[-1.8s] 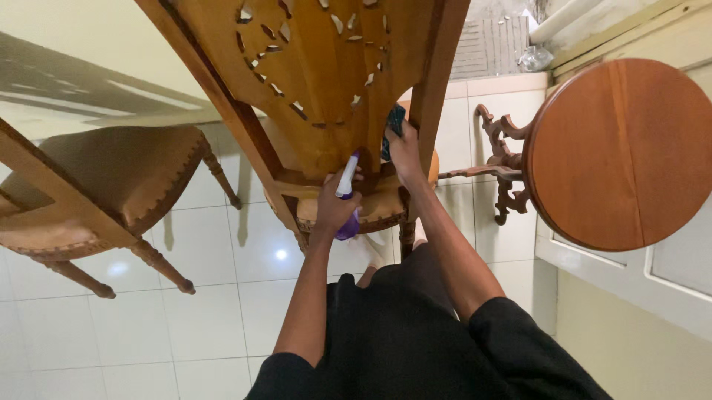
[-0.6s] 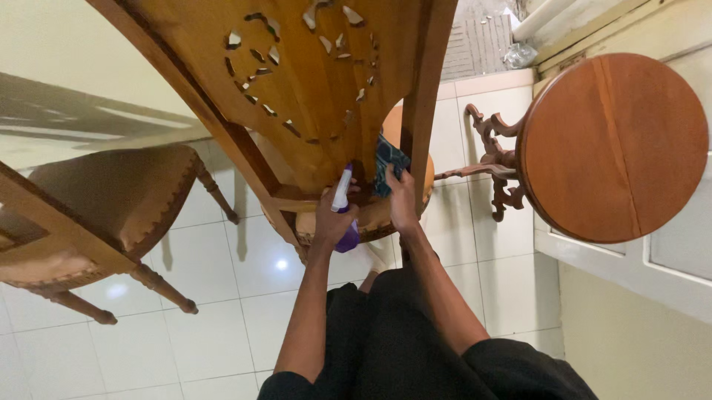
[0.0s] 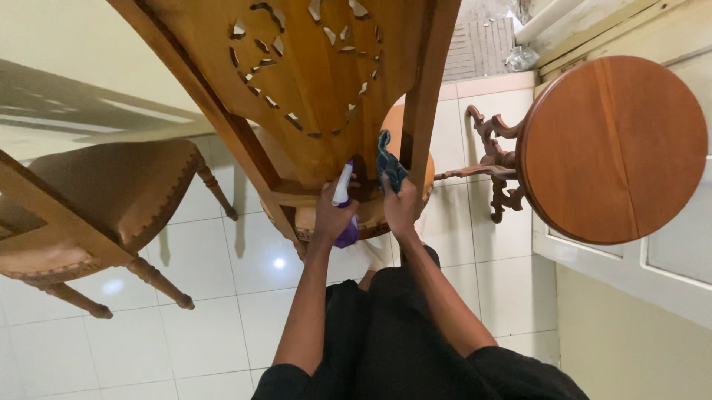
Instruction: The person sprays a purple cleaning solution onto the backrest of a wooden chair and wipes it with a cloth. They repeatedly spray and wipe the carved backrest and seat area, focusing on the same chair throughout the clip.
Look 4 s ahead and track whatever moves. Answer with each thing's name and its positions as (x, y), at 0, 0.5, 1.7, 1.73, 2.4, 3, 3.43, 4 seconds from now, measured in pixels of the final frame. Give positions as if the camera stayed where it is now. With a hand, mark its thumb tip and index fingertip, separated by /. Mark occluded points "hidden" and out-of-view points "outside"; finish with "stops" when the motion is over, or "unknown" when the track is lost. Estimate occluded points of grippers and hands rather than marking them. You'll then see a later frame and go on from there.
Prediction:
purple spray bottle with white trigger head: (344, 209) (345, 210) (341, 211) (342, 210) (340, 214) (340, 214) (342, 215) (353, 222)
dark green plaid cloth: (389, 163) (406, 158) (393, 172) (394, 171) (395, 178) (396, 170) (397, 174) (411, 209)
right hand: (384, 170)/(385, 168) (409, 172)/(403, 152) (393, 192)/(383, 167) (392, 195)/(384, 170) (395, 202)/(385, 176) (394, 188)/(383, 162) (396, 196)/(384, 169) (422, 208)/(413, 205)

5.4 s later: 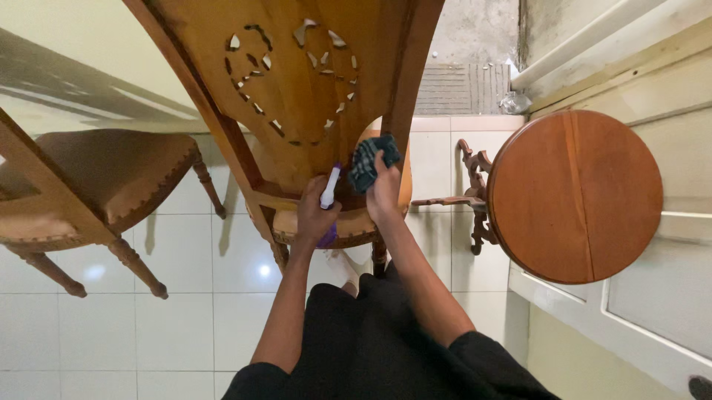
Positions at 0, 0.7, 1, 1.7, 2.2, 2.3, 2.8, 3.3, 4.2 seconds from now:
dark green plaid cloth: (373, 161) (372, 148) (363, 170) (377, 157) (387, 134) (388, 131) (382, 132) (381, 155) (404, 193)
right hand: (380, 153)/(372, 151) (375, 143)/(371, 146) (371, 183)/(363, 166) (397, 174)/(368, 161) (394, 153)/(380, 140) (388, 155)/(381, 140) (384, 149)/(375, 138) (396, 183)/(384, 174) (410, 190)/(403, 190)

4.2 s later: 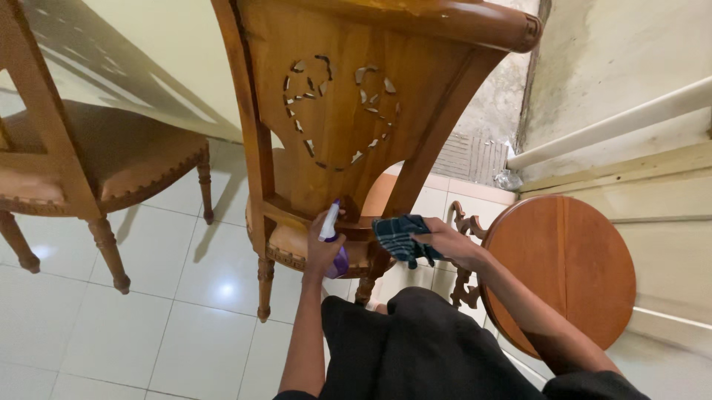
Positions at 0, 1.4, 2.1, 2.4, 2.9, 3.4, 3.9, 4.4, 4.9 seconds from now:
purple spray bottle with white trigger head: (333, 241) (371, 259) (327, 231) stops
dark green plaid cloth: (405, 239) (411, 229) (402, 184) (418, 157) (409, 167) (427, 112) (407, 171) (431, 121) (412, 176)
left hand: (343, 236)/(340, 210) (383, 256)/(387, 232) (339, 226)/(333, 220) (338, 226)/(332, 219) (337, 225)/(331, 220) (333, 224)/(333, 207) (336, 219)/(338, 201) (336, 223)/(334, 209) (339, 224)/(335, 206)
right hand: (412, 238)/(404, 236) (419, 229)/(411, 229) (394, 210)/(382, 185) (411, 173)/(418, 154) (396, 186)/(391, 164) (406, 136)/(409, 101) (389, 190)/(389, 165) (406, 148)/(410, 115) (402, 189)/(406, 162)

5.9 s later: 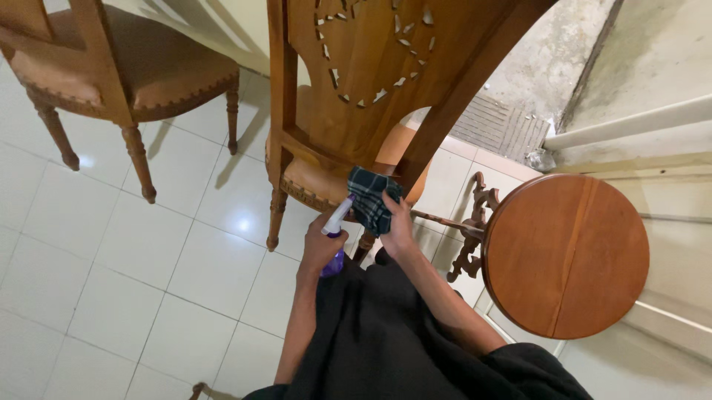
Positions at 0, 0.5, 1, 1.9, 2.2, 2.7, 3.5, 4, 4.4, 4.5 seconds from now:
purple spray bottle with white trigger head: (333, 237) (334, 242) (342, 243) (238, 242) (219, 235) (218, 230) (196, 228) (174, 237) (197, 228) (195, 228)
dark green plaid cloth: (373, 199) (437, 126) (413, 174) (284, 141) (282, 143) (290, 141) (251, 112) (261, 218) (262, 199) (261, 199)
left hand: (345, 231)/(337, 211) (343, 235)/(349, 215) (351, 235)/(356, 212) (247, 239)/(250, 217) (227, 231)/(228, 208) (229, 223)/(234, 201) (207, 220)/(203, 203) (184, 228)/(189, 208) (206, 228)/(218, 204) (208, 224)/(219, 202)
right hand: (386, 191)/(377, 186) (422, 148)/(444, 120) (395, 187)/(414, 164) (279, 169)/(261, 144) (286, 170)/(260, 151) (290, 176)/(268, 153) (242, 136)/(235, 118) (267, 213)/(266, 208) (276, 201)/(271, 190) (274, 201)/(269, 191)

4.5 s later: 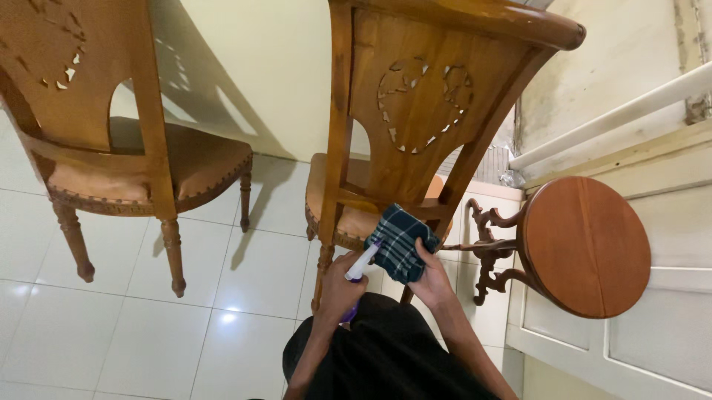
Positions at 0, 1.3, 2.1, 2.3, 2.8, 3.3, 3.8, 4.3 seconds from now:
purple spray bottle with white trigger head: (354, 281) (373, 187) (397, 137) stops
dark green plaid cloth: (400, 242) (437, 137) (491, 101) (468, 113) (468, 103) (469, 93) (460, 125) (448, 163)
left hand: (364, 275)/(370, 252) (381, 180)/(384, 153) (404, 136)/(414, 111) (400, 137)/(413, 115) stops
right hand: (420, 239)/(401, 235) (415, 157)/(420, 129) (465, 110)/(481, 91) (440, 126)/(454, 104) (443, 115)/(455, 93) (442, 110)/(458, 84) (436, 139)/(448, 114) (432, 173)/(439, 154)

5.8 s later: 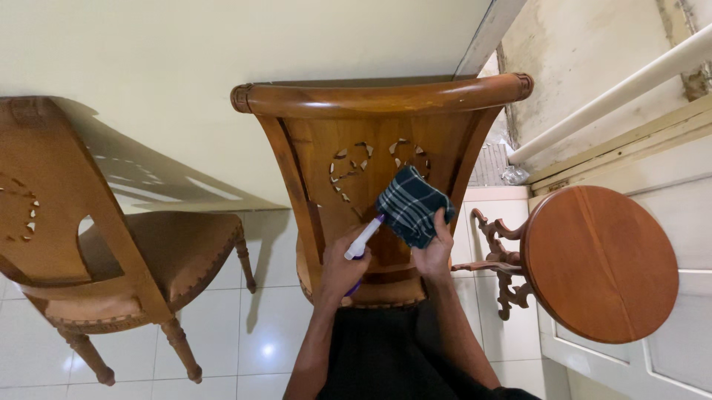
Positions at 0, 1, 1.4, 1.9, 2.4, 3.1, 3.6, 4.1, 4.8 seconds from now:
purple spray bottle with white trigger head: (356, 253) (339, 246) (328, 221) (329, 233) (323, 233) (291, 263) (305, 271) (313, 263) (342, 242)
dark green plaid cloth: (414, 206) (409, 158) (391, 203) (376, 176) (368, 161) (355, 230) (373, 206) (402, 152) (460, 154)
left hand: (367, 248)/(369, 220) (350, 240)/(346, 217) (338, 216)/(340, 189) (338, 231)/(340, 210) (336, 230)/(331, 200) (300, 255)/(292, 230) (318, 259)/(311, 235) (324, 259)/(323, 232) (357, 238)/(358, 217)
right hand: (444, 210)/(425, 197) (393, 183)/(398, 163) (382, 219)/(373, 199) (362, 194)/(354, 171) (355, 186)/(343, 158) (356, 260)/(334, 237) (355, 227)/(350, 205) (376, 168)/(381, 145) (438, 151)/(451, 146)

